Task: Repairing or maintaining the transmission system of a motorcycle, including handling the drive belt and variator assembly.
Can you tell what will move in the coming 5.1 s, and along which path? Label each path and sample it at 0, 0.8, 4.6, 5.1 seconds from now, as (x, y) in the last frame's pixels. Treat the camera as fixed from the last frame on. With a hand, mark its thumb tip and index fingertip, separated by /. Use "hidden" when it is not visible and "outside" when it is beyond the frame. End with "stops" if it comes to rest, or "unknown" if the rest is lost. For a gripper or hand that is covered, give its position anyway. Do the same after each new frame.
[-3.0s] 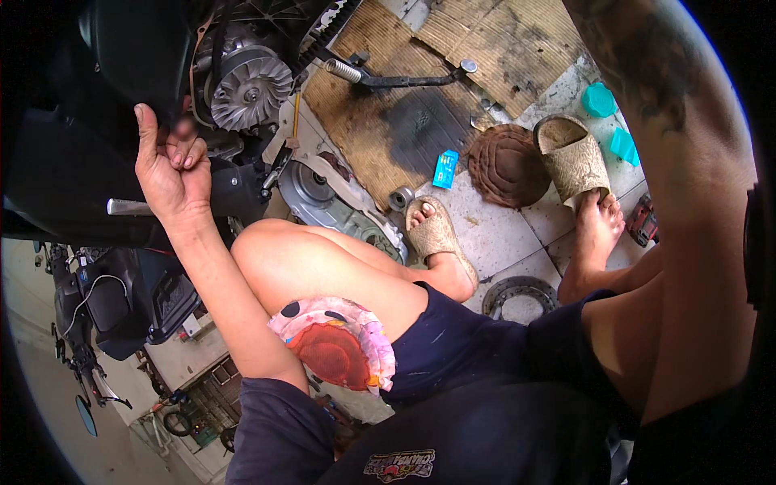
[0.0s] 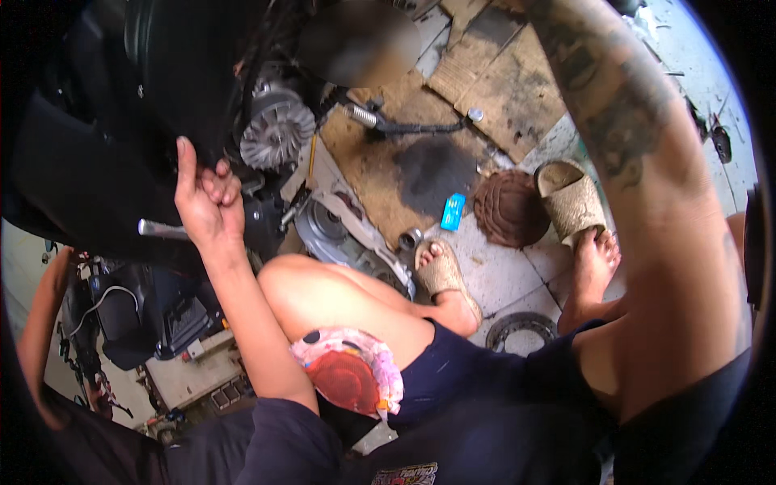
left hand: (175, 145)/(207, 142) (178, 148)/(200, 172) (171, 139)/(219, 132) (172, 140)/(217, 134)

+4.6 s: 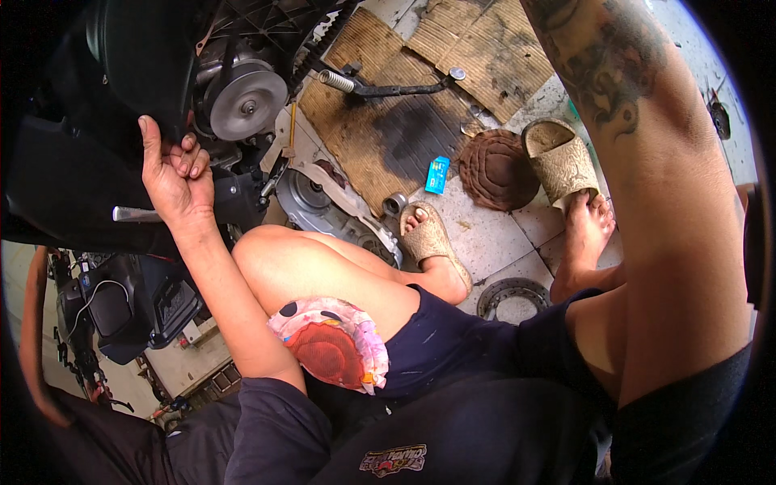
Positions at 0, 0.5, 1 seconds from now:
left hand: (138, 121)/(187, 108) (139, 123)/(184, 111) (143, 127)/(180, 122)

